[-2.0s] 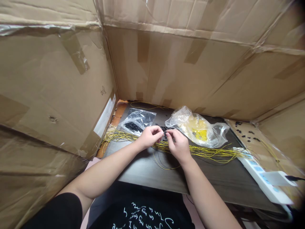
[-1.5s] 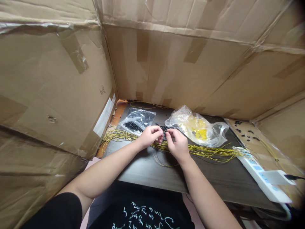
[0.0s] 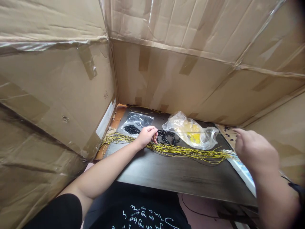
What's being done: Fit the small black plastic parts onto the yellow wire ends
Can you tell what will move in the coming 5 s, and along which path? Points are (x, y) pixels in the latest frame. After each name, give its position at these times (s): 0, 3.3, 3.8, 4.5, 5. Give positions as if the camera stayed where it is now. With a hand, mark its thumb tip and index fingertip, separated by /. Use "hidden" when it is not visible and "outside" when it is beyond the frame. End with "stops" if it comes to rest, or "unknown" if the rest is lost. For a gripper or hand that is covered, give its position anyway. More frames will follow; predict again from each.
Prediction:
thin yellow wire: (191, 132) (199, 161) stops

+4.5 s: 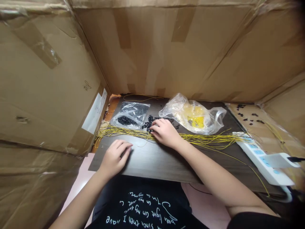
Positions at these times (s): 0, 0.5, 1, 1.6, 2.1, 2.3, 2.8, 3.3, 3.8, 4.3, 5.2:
left hand: (128, 147)/(132, 145) (131, 148)/(133, 145) (152, 123)/(151, 124) (152, 126)/(152, 125) (147, 118)/(146, 120) (148, 118)/(148, 122) (153, 123)/(152, 126) (153, 121)/(153, 123) (152, 121)/(151, 125) stops
right hand: (151, 131)/(151, 129) (149, 130)/(150, 131) (155, 127)/(151, 125) (155, 127)/(151, 119) (159, 132)/(151, 121) (155, 132)/(151, 126) (155, 127)/(155, 130) (155, 126)/(156, 131) (154, 128)/(153, 126) (153, 130)/(154, 133) (156, 130)/(153, 130)

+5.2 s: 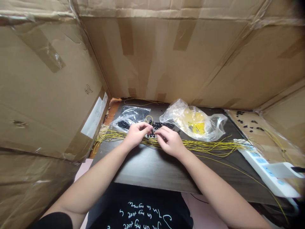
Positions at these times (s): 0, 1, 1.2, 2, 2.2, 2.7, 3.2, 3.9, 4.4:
thin yellow wire: (205, 158) (204, 155) (204, 155) (203, 156) (203, 156) (200, 156) (200, 156) (201, 155) (180, 163)
left hand: (154, 127)/(151, 131) (145, 119)/(146, 122) (150, 123)/(150, 125) (153, 125)/(152, 128) (151, 124)/(151, 126) (155, 130)/(154, 129) (154, 131)/(158, 127) (155, 129)/(156, 131) (157, 129)/(158, 131)
right hand: (158, 136)/(155, 136) (154, 141)/(156, 141) (154, 133)/(152, 129) (151, 139)/(155, 145) (151, 142)/(154, 148) (157, 131)/(156, 134) (155, 132)/(155, 133) (160, 131)/(158, 133) (159, 131)/(158, 134)

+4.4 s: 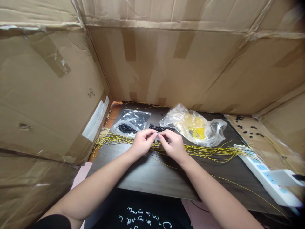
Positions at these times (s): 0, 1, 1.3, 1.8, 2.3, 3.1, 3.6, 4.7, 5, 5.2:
thin yellow wire: (180, 169) (179, 168) (181, 170) (174, 157) (175, 157) (174, 157) (165, 154) (162, 152) stops
small yellow plastic part: hidden hidden hidden hidden hidden (191, 127) hidden (164, 133) (162, 134) (162, 134)
left hand: (157, 134)/(158, 135) (158, 135)/(160, 133) (157, 135)/(160, 133) (151, 128)/(151, 128) (151, 127)/(149, 126) (154, 133)/(154, 132) (158, 133)/(156, 133) (158, 137)/(157, 134) (159, 140)/(160, 137) (159, 141)/(160, 137)
right hand: (159, 136)/(158, 138) (160, 135)/(159, 138) (160, 136)/(159, 138) (179, 126)/(178, 126) (191, 132)/(189, 132) (189, 127)/(188, 125) (163, 137)/(158, 134) (164, 135)/(164, 132) (162, 136)/(162, 132) (162, 136)/(161, 133)

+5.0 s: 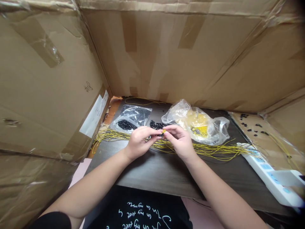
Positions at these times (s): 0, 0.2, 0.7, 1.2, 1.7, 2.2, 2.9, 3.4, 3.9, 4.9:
thin yellow wire: (163, 151) (163, 149) (162, 149) (162, 150) (162, 150) (163, 150) (164, 149) (163, 149) (163, 149) (164, 157)
small yellow plastic part: (163, 132) (164, 132) (164, 132) (165, 134) (162, 133) (161, 134) (162, 135) (161, 133) (163, 135) (147, 120)
left hand: (160, 138)/(162, 135) (160, 138)/(162, 135) (160, 139)/(162, 136) (159, 139)/(162, 136) (159, 138)/(162, 135) (159, 137)/(162, 134) (157, 136)/(163, 135) (159, 136)/(161, 134) (162, 138)/(162, 137) (147, 121)/(146, 121)
right hand: (164, 133)/(164, 130) (164, 134)/(163, 131) (165, 134)/(163, 131) (164, 135)/(163, 132) (163, 136)/(163, 134) (162, 135)/(163, 137) (161, 136)/(164, 139) (162, 136)/(162, 136) (164, 137)/(164, 139) (169, 126)/(166, 126)

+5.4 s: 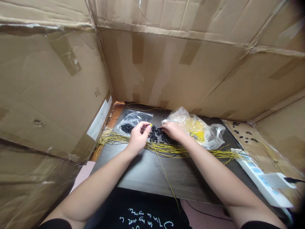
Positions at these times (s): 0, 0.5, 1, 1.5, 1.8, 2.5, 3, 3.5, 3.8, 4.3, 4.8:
thin yellow wire: (160, 159) (160, 160) (160, 161) (160, 161) (163, 163) (166, 166) stops
small yellow plastic part: (151, 126) (153, 127) (154, 128) (156, 129) (159, 132) (162, 135) stops
small black plastic part: hidden hidden (164, 129) (162, 128) (162, 133) (164, 136) stops
left hand: (151, 126)/(151, 126) (153, 128)/(152, 128) (153, 129)/(153, 129) (155, 130)/(155, 130) (159, 134)/(158, 133) (163, 138)/(161, 137) (164, 139)/(161, 138) stops
right hand: (162, 129)/(161, 130) (164, 129)/(161, 129) (166, 130)/(165, 131) (162, 127)/(162, 129) (162, 134)/(162, 133) (164, 137)/(163, 135) (164, 137)/(163, 136) (163, 138)/(163, 135) (164, 137)/(162, 136) (163, 137)/(163, 137) (164, 137)/(163, 138)

